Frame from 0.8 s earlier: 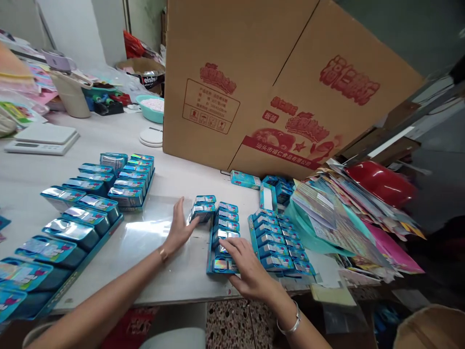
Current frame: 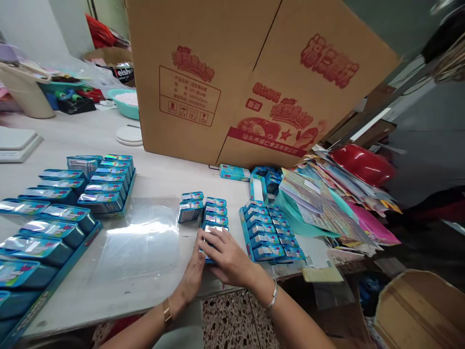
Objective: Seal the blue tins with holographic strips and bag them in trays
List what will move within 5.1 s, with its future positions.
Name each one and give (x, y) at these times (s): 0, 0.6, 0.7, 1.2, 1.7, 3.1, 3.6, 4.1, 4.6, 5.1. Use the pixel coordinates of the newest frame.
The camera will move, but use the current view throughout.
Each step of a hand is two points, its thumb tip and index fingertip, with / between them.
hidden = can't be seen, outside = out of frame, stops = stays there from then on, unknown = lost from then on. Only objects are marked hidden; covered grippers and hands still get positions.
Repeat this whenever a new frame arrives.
tray of blue tins: (214, 229) (214, 233) (214, 231) (239, 216) stops
pair of blue tins: (191, 206) (191, 206) (191, 206) (191, 206) (190, 205) hidden hidden hidden (198, 321) (192, 318)
blue cardboard display tray: (258, 188) (258, 188) (258, 188) (258, 188) (248, 163) (190, 265) stops
bunch of three blue tins: (54, 185) (54, 185) (54, 185) (54, 185) (54, 185) outside outside (176, 246) (166, 242) (159, 238)
left hand: (200, 252)/(201, 232) (219, 278)/(195, 233) (217, 271)/(198, 233) (239, 246)/(227, 215) (191, 213)/(173, 190) unknown
right hand: (209, 268)/(199, 242) (207, 266)/(206, 232) (205, 256)/(206, 226) (236, 183)/(240, 178) (244, 166)/(246, 173) outside outside (197, 254)/(164, 225) (184, 255)/(164, 216) (168, 259)/(153, 221)

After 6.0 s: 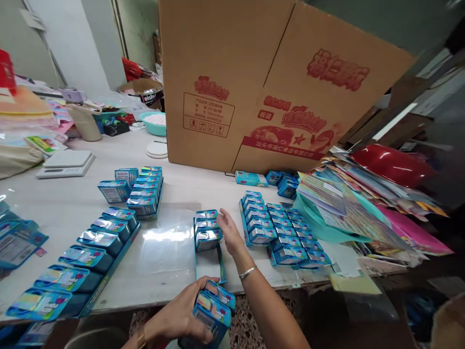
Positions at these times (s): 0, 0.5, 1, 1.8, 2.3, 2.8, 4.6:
pair of blue tins: (214, 310) (208, 255) (211, 254) (211, 249) (211, 247) (211, 247) hidden
blue cardboard display tray: (209, 254) (209, 254) (209, 246) (193, 229) (193, 251) (203, 250) (198, 218)
bunch of three blue tins: (208, 229) (208, 229) (207, 223) (206, 219) (206, 219) (206, 219) hidden
single blue tin: (114, 191) (114, 191) (114, 191) (115, 195) (187, 198) (217, 270) hidden
left hand: outside/(222, 285) (215, 266)/(205, 239) (209, 267)/(191, 236) unknown
right hand: (221, 216)/(221, 208) (221, 268)/(222, 241) (221, 262)/(222, 245) (106, 199)/(108, 186) (173, 211)/(176, 195) (231, 279)/(221, 263) unknown

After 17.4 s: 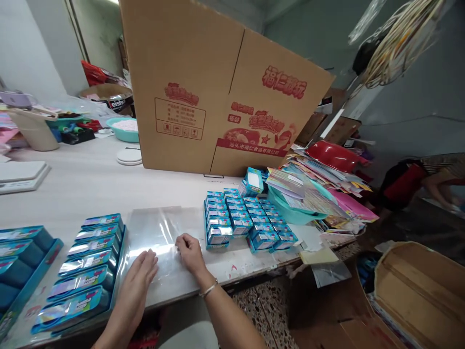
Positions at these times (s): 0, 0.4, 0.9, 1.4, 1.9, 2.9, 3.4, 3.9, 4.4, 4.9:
tray of blue tins: (86, 271) (86, 271) (86, 271) (86, 271) (86, 271) (86, 271) (86, 271) (96, 243) (108, 220) (113, 219)
clear plastic bag: (155, 247) (167, 262) (173, 300) (152, 334) (103, 337) outside outside (76, 204) (97, 213) (109, 222)
left hand: (153, 250)/(153, 248) (175, 234)/(172, 240) (163, 266)/(168, 254) (132, 285)/(135, 283) (57, 279)/(64, 264) outside/(33, 336) (27, 327)/(25, 347) (35, 251)/(33, 256) (70, 210)/(77, 213) (84, 237)/(81, 244)
right hand: (177, 240)/(173, 249) (183, 257)/(186, 244) (192, 270)/(201, 250) (202, 298)/(218, 259) (155, 324)/(172, 282) (106, 311)/(112, 329) (95, 297)/(105, 307) (105, 226)/(109, 243) (108, 205)/(112, 206) (121, 225)/(125, 227)

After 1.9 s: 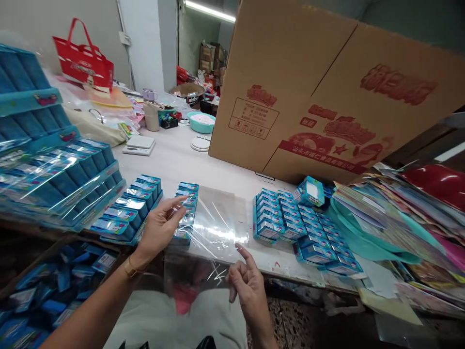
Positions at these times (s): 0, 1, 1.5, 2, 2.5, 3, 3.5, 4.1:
tray of blue tins: (185, 210) (185, 210) (185, 210) (190, 198) (188, 186) (190, 187) (189, 195) (193, 236)
clear plastic bag: (203, 254) (167, 313) (167, 306) (192, 168) (187, 179) (189, 188) (188, 198) (192, 232)
left hand: (188, 209)/(187, 202) (163, 229)/(175, 234) (163, 230)/(158, 241) (168, 190)/(167, 193) (175, 171)/(177, 175) (176, 192)/(174, 196) (174, 186)/(183, 188) (181, 195)/(181, 203)
right hand: (233, 263)/(237, 244) (211, 238)/(209, 251) (192, 231)/(192, 240) (203, 188)/(203, 200) (193, 175)/(193, 176) (195, 192)/(197, 195) (194, 192)/(189, 196) (200, 192)/(195, 199)

